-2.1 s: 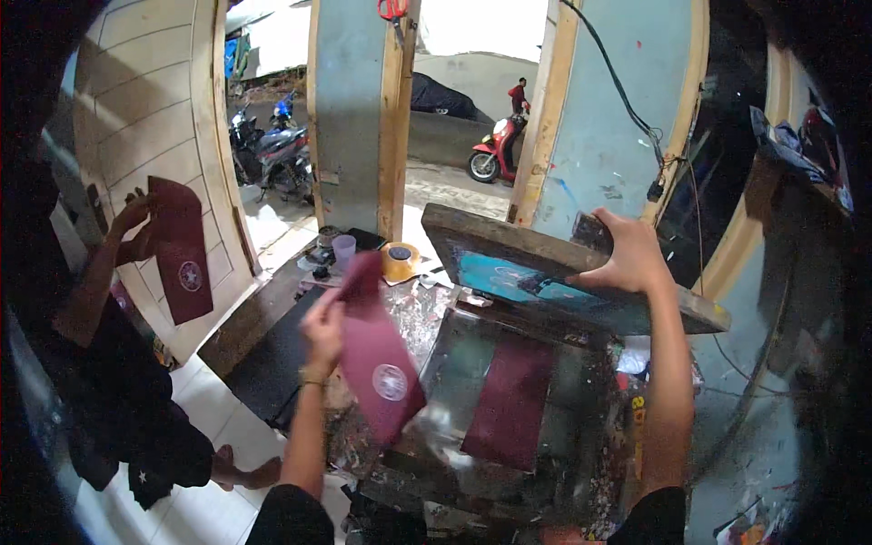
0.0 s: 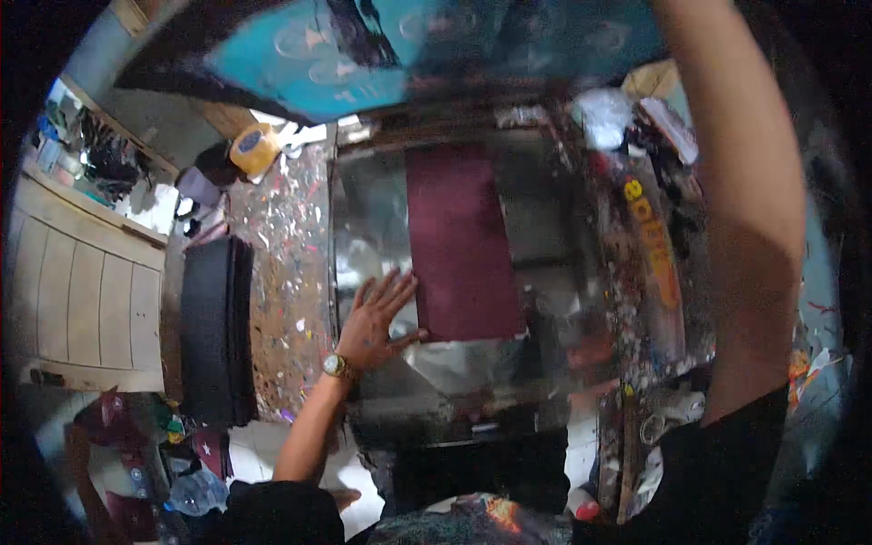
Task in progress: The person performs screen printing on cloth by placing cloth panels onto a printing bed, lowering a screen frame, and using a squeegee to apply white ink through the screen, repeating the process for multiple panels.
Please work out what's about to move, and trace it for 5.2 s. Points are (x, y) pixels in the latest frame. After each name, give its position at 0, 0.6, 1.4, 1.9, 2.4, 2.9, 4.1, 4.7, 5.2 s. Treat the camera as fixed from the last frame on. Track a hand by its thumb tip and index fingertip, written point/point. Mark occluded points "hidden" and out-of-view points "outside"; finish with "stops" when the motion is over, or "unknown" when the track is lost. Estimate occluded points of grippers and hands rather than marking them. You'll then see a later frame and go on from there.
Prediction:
wooden screen printing frame: (422, 48) (464, 249) (468, 251) (460, 251) (459, 245) (467, 247) (452, 246) (462, 253) (454, 256)
small squeegee: hidden (475, 333) (459, 221) (481, 258) (459, 200) (447, 229) (476, 326) (461, 317) (468, 344)
left hand: (422, 332)/(414, 276) (413, 381)/(379, 340) (425, 381)/(402, 355) (418, 383)/(398, 357) (417, 380)/(398, 360) (419, 381)/(400, 361) (424, 384)/(401, 362) (418, 387)/(398, 364) (408, 375)/(382, 352)
right hand: outside (464, 350)/(473, 313) (458, 229)/(454, 204) (473, 265)/(474, 242) (442, 224)/(447, 194) (436, 244)/(436, 222) (474, 331)/(471, 319) (465, 332)/(463, 313) (458, 391)/(460, 338)

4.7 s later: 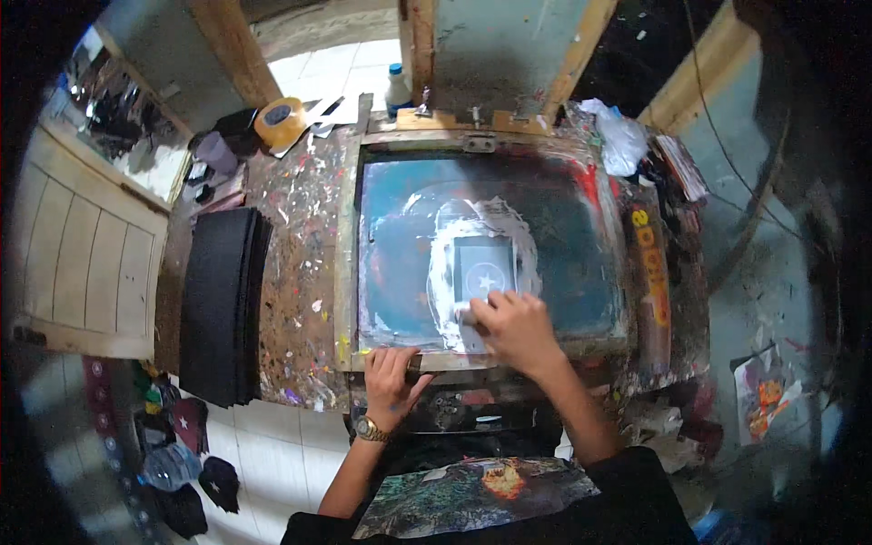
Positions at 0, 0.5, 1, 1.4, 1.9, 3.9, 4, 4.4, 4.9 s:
wooden screen printing frame: (486, 252) (494, 255) (507, 73) (493, 26) (504, 17) hidden (514, 71) (514, 254) (495, 254)
small squeegee: (481, 312) (495, 336) outside outside outside hidden hidden (510, 328) (492, 323)
maroon cloth panel: hidden hidden (499, 288) (482, 259) (223, 279) (54, 344) stops
maroon cloth panel: hidden hidden hidden hidden (483, 271) (500, 245) (503, 247) hidden hidden
left hand: (429, 374)/(414, 350) (430, 361)/(412, 336) (472, 188)/(448, 159) (469, 184)/(457, 166) (205, 231)/(193, 223) (441, 320)/(437, 261) (442, 317)/(439, 260) (429, 357)/(395, 305) (431, 369)/(406, 343)
right hand: (482, 326)/(484, 308) (477, 379)/(490, 330) (523, 80)/outside (536, 31)/outside (551, 3)/outside unknown

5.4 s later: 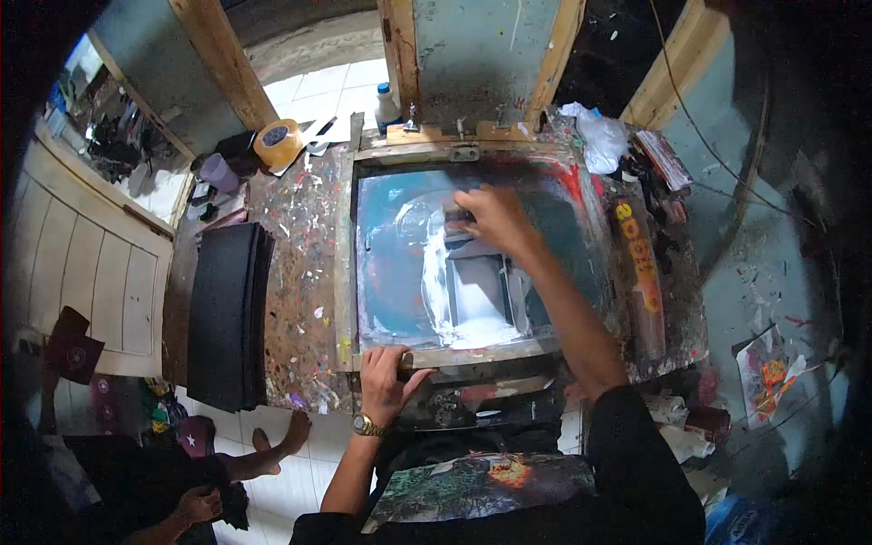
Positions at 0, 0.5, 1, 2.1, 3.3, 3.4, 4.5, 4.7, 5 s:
wooden screen printing frame: (480, 259) (480, 256) (481, 254) (464, 62) (482, 73) (478, 80) (492, 244) (484, 257) (483, 258)
small squeegee: (469, 221) (474, 234) (476, 341) outside hidden hidden (480, 324) (466, 301) (475, 322)
maroon cloth panel: hidden hidden hidden (471, 249) (249, 304) (249, 304) (249, 304) (249, 304) hidden
left hand: (428, 368)/(405, 349) (428, 368)/(405, 350) (427, 371)/(404, 351) (447, 199)/(434, 179) (438, 317)/(429, 264) (437, 318)/(428, 265) (414, 354)/(378, 314) (418, 366)/(390, 347) (419, 368)/(390, 349)
right hand: (453, 232)/(462, 211) (465, 249)/(464, 235) (470, 345)/(472, 335) (473, 33)/outside outside outside (479, 332)/(480, 302) (469, 312)/(468, 284) (474, 324)/(473, 302)

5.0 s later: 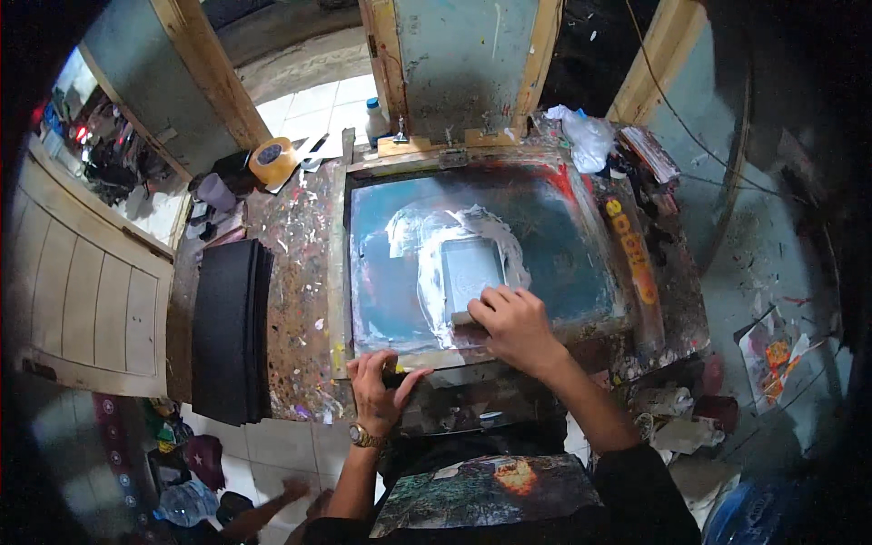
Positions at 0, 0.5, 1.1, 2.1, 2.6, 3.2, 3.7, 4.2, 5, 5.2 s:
wooden screen printing frame: (480, 259) (477, 258) (474, 259) (478, 258) (464, 258) (458, 256) (395, 205) (447, 86) (423, 76) (452, 80)
small squeegee: (476, 323) (467, 243) (466, 277) (459, 228) (463, 254) (480, 335) (486, 183) hidden hidden hidden
maroon cloth panel: hidden hidden hidden hidden hidden hidden (446, 299) (467, 252) (229, 313) (245, 302)
left hand: (422, 371)/(392, 353) (424, 373)/(400, 362) (424, 373)/(399, 363) (428, 372)/(402, 359) (425, 373)/(399, 360) (428, 370)/(400, 356) (414, 262)/(359, 220) (437, 209)/(425, 198) (197, 315)/(174, 322) (408, 305)/(389, 260)
right hand: (474, 325)/(472, 303) (454, 255)/(460, 234) (451, 281)/(463, 270) (449, 237)/(459, 224) (464, 266)/(460, 258) (480, 346)/(478, 333) (494, 251)/(473, 147) (447, 47)/outside (446, 18)/outside (440, 23)/outside

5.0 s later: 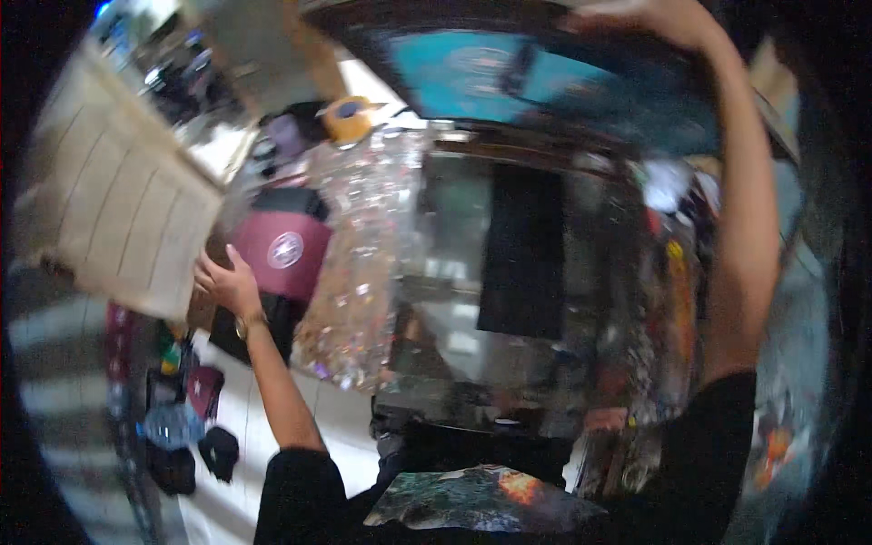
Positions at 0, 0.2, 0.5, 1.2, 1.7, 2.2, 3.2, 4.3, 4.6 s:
wooden screen printing frame: (545, 75) (577, 89) (585, 101) (590, 98) (584, 86) (598, 162) (535, 265) (544, 270) (545, 266)
small squeegee: hidden hidden hidden hidden hidden (602, 113) (531, 222) (517, 349) (528, 293)
maroon cloth panel: (279, 252) (117, 267) stops
black cloth panel: (523, 252) (523, 252) (530, 256) (532, 257) (533, 258) (559, 270) stops
left hand: (243, 244)/(218, 245) (462, 292)/(457, 244) (487, 326)/(490, 265) unknown
right hand: (584, 27)/outside (585, 31)/outside (573, 17)/outside (579, 16)/outside (572, 16)/outside (573, 177)/(595, 70) (513, 236)/(527, 218) (504, 349)/(516, 343) (518, 291)/(521, 285)

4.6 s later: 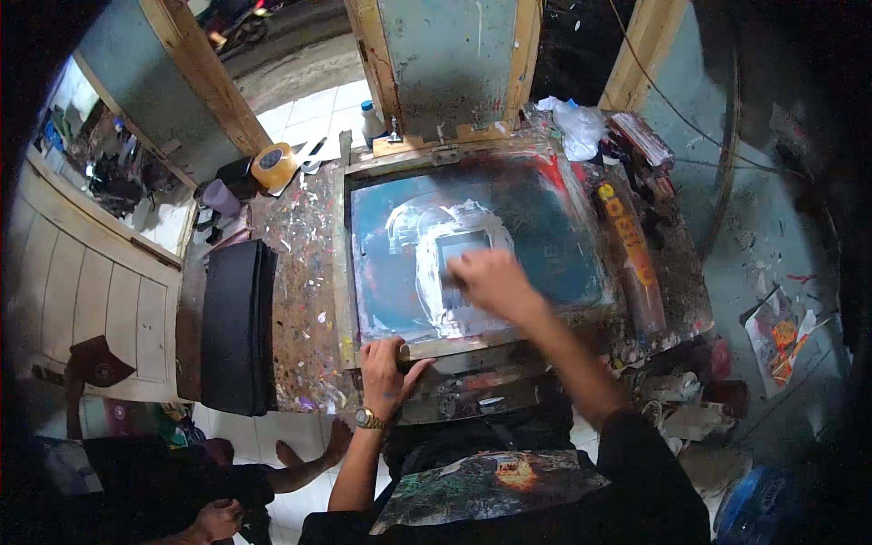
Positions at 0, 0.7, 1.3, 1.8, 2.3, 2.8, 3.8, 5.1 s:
wooden screen printing frame: (474, 248) (480, 252) (451, 110) (406, 85) (415, 69) (404, 68) (396, 76) (428, 75)
small squeegee: (465, 278) (475, 341) hidden hidden outside outside outside hidden
black cloth panel: (473, 244) (473, 244) (473, 244) (450, 247) (240, 300) (233, 310) (233, 310) hidden
black cloth panel: hidden hidden hidden hidden hidden hidden (247, 335) (343, 329)
left hand: (427, 360)/(401, 344) (429, 360)/(404, 343) (440, 198)/(417, 178) (414, 212)/(408, 209) (197, 337)/(183, 349) (254, 368)/(243, 367) (280, 365)/(278, 369) (322, 368)/(318, 366)
right hand: (455, 279)/(456, 272) (469, 346)/(468, 325) (441, 101)/(443, 5) (425, 39)/outside (456, 7)/outside (453, 6)/outside (434, 10)/outside outside

